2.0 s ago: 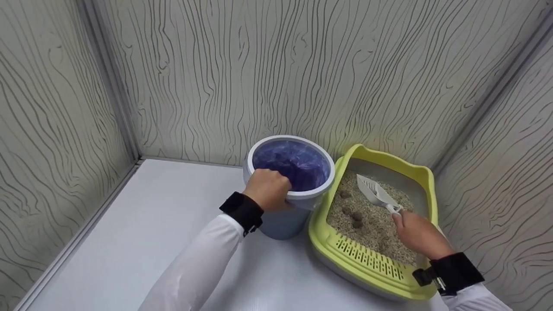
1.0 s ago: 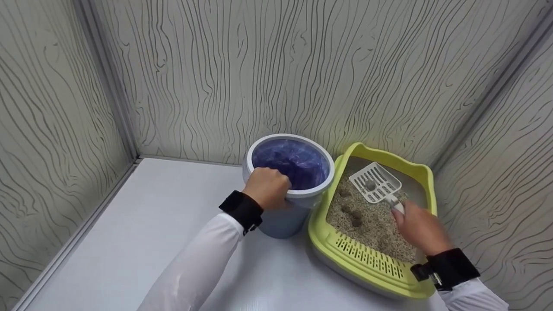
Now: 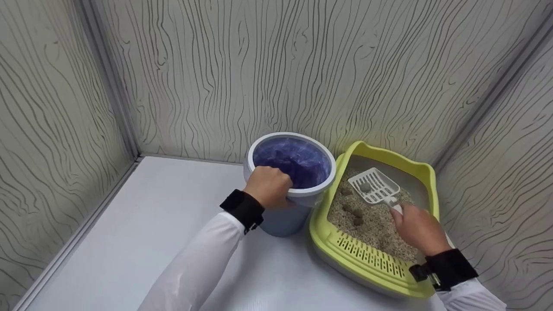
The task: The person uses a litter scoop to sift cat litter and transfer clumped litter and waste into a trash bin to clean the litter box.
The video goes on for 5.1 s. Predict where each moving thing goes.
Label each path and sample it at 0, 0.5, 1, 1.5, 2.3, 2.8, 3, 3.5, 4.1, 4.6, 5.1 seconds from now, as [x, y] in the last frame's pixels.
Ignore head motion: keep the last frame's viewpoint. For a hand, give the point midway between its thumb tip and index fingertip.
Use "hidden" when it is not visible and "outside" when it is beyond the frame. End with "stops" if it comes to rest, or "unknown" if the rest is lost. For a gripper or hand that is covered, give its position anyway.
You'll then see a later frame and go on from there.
white slotted litter scoop: [377, 187] [376, 186] [379, 183] [340, 140] [310, 148] [376, 145] [388, 169] [381, 224] [370, 227] [367, 225] [374, 203]
gray-brown litter clump: [365, 187] [368, 184] [367, 183] [329, 142] hidden hidden hidden hidden hidden hidden hidden
gray-brown litter clump: [359, 221] [359, 221] [359, 221] [359, 221] [359, 221] [359, 221] [359, 221] [359, 221] [359, 221] [357, 219] [366, 199]
right hand: [399, 222] [399, 222] [401, 217] [371, 171] [347, 170] [409, 179] [419, 201] [415, 239] [395, 242] [399, 244] [403, 235]

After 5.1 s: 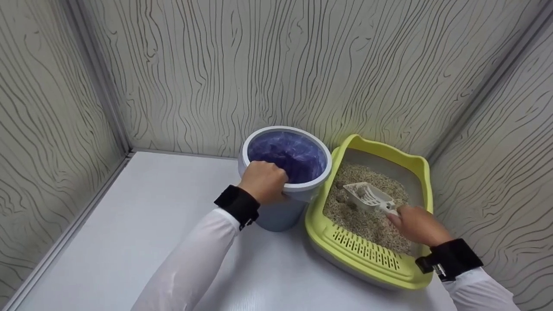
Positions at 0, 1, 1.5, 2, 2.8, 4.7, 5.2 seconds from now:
white slotted litter scoop: [370, 196] [379, 178] [371, 183] [373, 174] [317, 136] hidden hidden
gray-brown litter clump: [361, 193] [391, 179] [378, 188] [376, 181] [308, 146] hidden hidden
right hand: [398, 228] [401, 217] [394, 217] [401, 207] [353, 163] unknown

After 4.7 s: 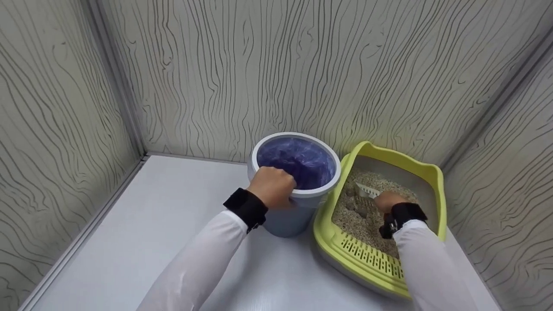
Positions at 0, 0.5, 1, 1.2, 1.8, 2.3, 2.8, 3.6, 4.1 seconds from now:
white slotted litter scoop: hidden hidden hidden [366, 195] [380, 182] [394, 176] [412, 182] [416, 177] [418, 177]
blue trash bin with purple liner: [294, 183] [294, 183] [293, 183] [294, 182] [290, 183] [284, 182] [276, 180] stops
left hand: [294, 207] [292, 206] [292, 208] [292, 207] [287, 206] [275, 203] [269, 198] [328, 221] [342, 248]

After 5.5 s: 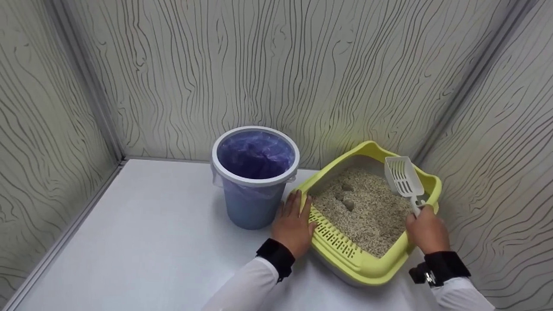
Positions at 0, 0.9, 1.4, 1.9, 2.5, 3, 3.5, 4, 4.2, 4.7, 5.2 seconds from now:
white slotted litter scoop: [404, 179] [393, 174] [389, 178] [395, 178] [387, 179] [386, 186] [381, 186] [379, 187] [378, 189] [375, 189] [377, 176]
yellow-green litter box: [365, 214] [364, 209] stops
left hand: [320, 219] [338, 245] [339, 238] [349, 251] [330, 233] [332, 238] [326, 231] [321, 225] [317, 223] [322, 224] [280, 188]
right hand: [421, 222] [422, 211] [421, 214] [426, 213] [415, 220] [416, 223] [411, 226] [408, 228] [406, 229] [404, 227] [408, 200]

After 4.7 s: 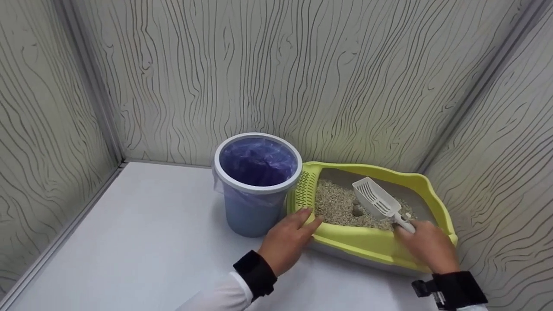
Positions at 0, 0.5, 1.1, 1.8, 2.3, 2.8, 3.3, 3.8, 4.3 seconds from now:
white slotted litter scoop: [378, 200] [379, 187] [387, 209] [361, 208] [345, 204] [353, 192] [374, 183] [373, 177] [363, 184]
gray-brown litter clump: [358, 212] [358, 212] [358, 212] [348, 202] [336, 197] [347, 183] [372, 176] [370, 171] [356, 185]
left hand: [323, 234] [282, 196] [267, 204] stops
right hand: [406, 240] [411, 212] [415, 219] [386, 216] [369, 217] [380, 206] [405, 208] [402, 207] [394, 210]

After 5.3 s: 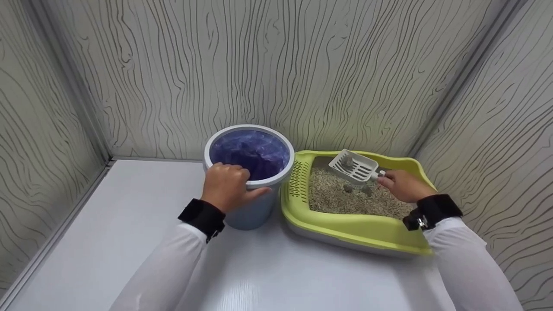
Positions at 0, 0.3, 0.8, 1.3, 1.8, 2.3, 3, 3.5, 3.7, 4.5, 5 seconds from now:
white slotted litter scoop: [356, 168] [352, 160] [312, 132] [288, 131] [278, 125] [273, 132] [280, 134] [333, 135] [351, 144] [367, 191] [363, 193]
gray-brown litter clump: [347, 162] [342, 156] [302, 129] [280, 127] [251, 158] hidden hidden hidden hidden hidden hidden
right hand: [386, 191] [381, 182] [345, 154] [319, 149] [311, 143] [307, 147] [315, 156] [366, 162] [382, 168] [394, 198] [389, 199]

